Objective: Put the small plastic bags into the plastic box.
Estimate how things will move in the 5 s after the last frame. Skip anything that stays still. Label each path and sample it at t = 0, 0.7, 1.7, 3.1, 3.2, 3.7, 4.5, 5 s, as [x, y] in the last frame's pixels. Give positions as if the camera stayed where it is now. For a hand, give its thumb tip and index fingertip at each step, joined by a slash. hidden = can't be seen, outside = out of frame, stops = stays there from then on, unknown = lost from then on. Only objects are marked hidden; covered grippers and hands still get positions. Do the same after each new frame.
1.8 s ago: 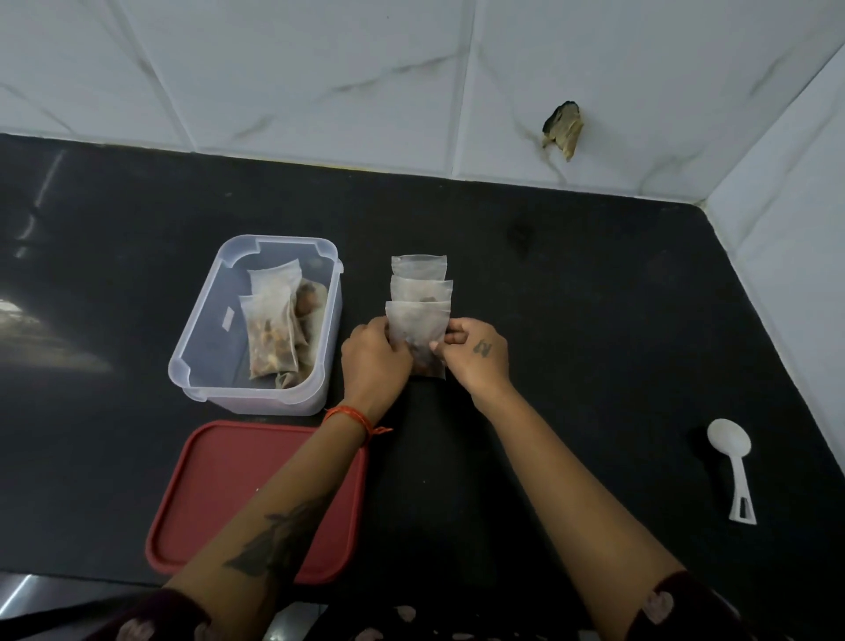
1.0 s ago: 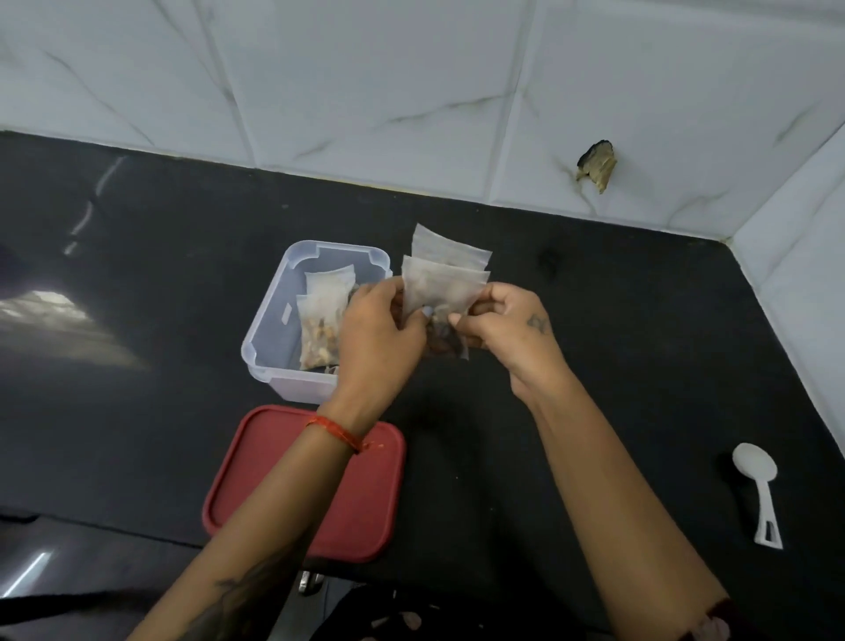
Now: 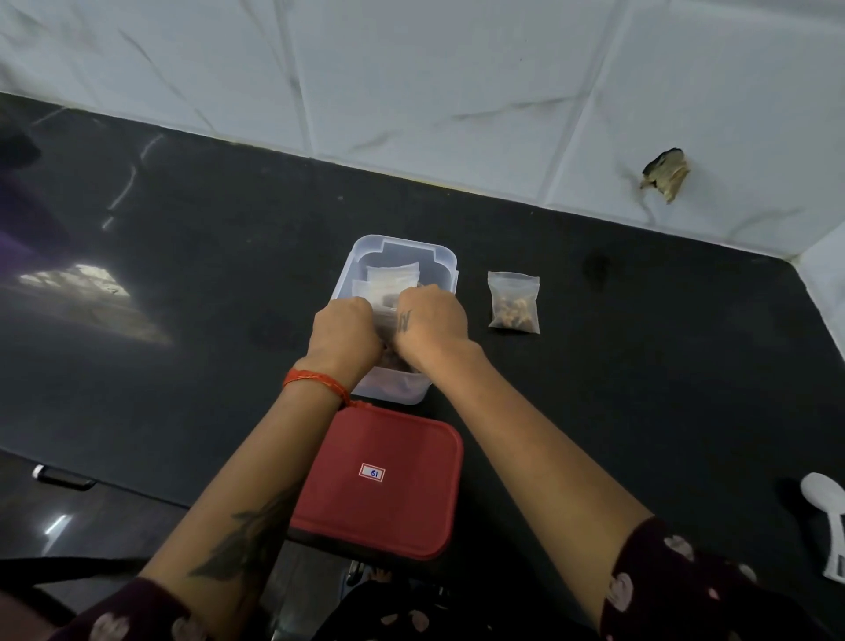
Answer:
pair of small filled plastic bags: [385, 324] hidden [376, 340] hidden hidden hidden hidden hidden
small filled plastic bag: [514, 303] hidden [521, 302] [396, 320] [395, 320] [393, 325] [387, 331] [387, 331]
left hand: [369, 335]/[363, 333] [442, 270]/[422, 222] [516, 312]/[490, 290] [386, 348]/[378, 291] [389, 345]/[376, 292] [369, 338]/[384, 298] [388, 344]/[342, 286] [289, 461]/[267, 444]
right hand: [401, 324]/[406, 313] [460, 279]/[470, 239] [519, 317]/[526, 313] [417, 329]/[418, 320] [412, 328]/[417, 313] [403, 339]/[400, 328] [441, 335]/[457, 298] [437, 439]/[458, 398]

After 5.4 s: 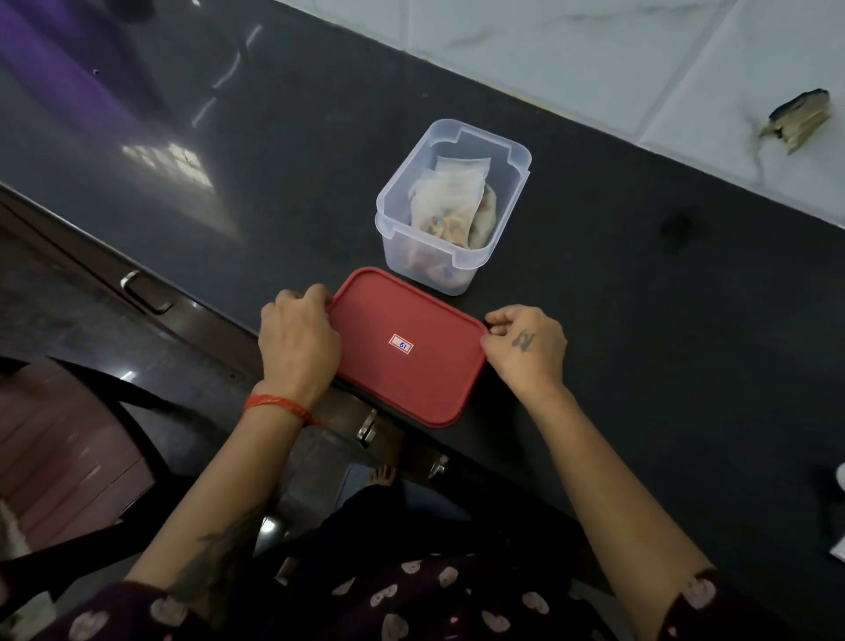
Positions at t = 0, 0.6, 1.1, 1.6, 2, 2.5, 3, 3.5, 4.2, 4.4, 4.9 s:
red plastic lid: [401, 345] [416, 291] [478, 169] [467, 178] [459, 179] [457, 190] [456, 194] [456, 197] [452, 214] [450, 218] [445, 212]
left hand: [314, 313]/[319, 296] [318, 213]/[336, 197] [417, 77]/[381, 37] [427, 127]/[420, 111] [422, 136]/[421, 115] [416, 139]/[420, 117] [417, 146]/[419, 125] [420, 144]/[419, 124] [440, 108]/[445, 119] [442, 108]/[446, 121] [460, 105]/[459, 78]
right hand: [492, 334]/[486, 313] [516, 296]/[517, 289] [544, 206]/[536, 197] [513, 206]/[530, 199] [487, 194]/[508, 192] [487, 217]/[510, 198] [496, 223]/[513, 206] [495, 218]/[511, 210] [540, 148]/[525, 162] [538, 153]/[524, 164] [542, 132]/[544, 149]

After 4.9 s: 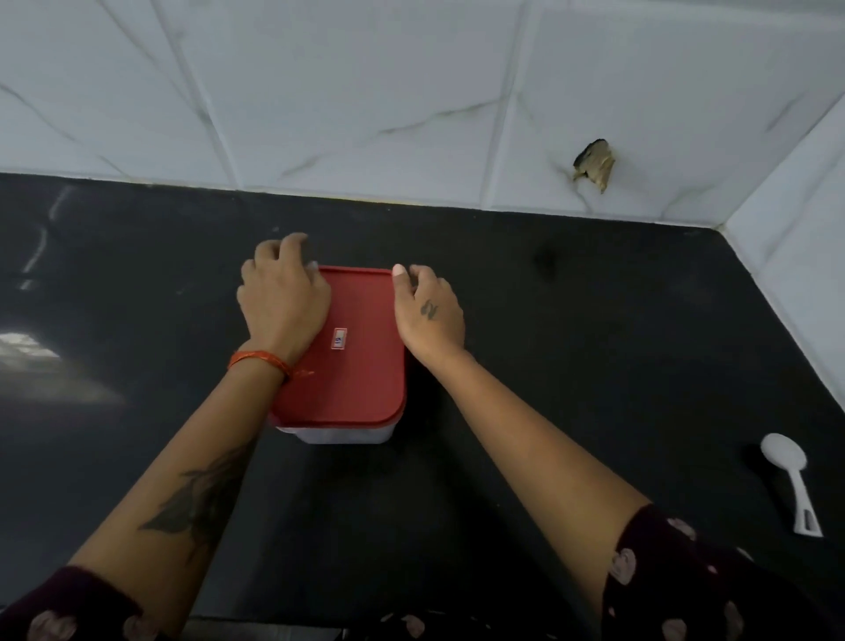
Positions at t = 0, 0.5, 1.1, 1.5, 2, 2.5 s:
red plastic lid: [339, 342] [318, 333] stops
white plastic spoon: [795, 478] [795, 478] [795, 478] [775, 473] [630, 398] [475, 365]
left hand: [312, 262]/[300, 235] [595, 292]/[562, 242] [790, 472]/[752, 417] [762, 485]/[763, 464] [622, 418]/[625, 391] [469, 392]/[483, 361]
right hand: [401, 262]/[409, 266] [617, 295]/[620, 274] [811, 475]/[833, 456] [776, 487]/[772, 470] [625, 411]/[628, 396] [479, 382]/[471, 368]

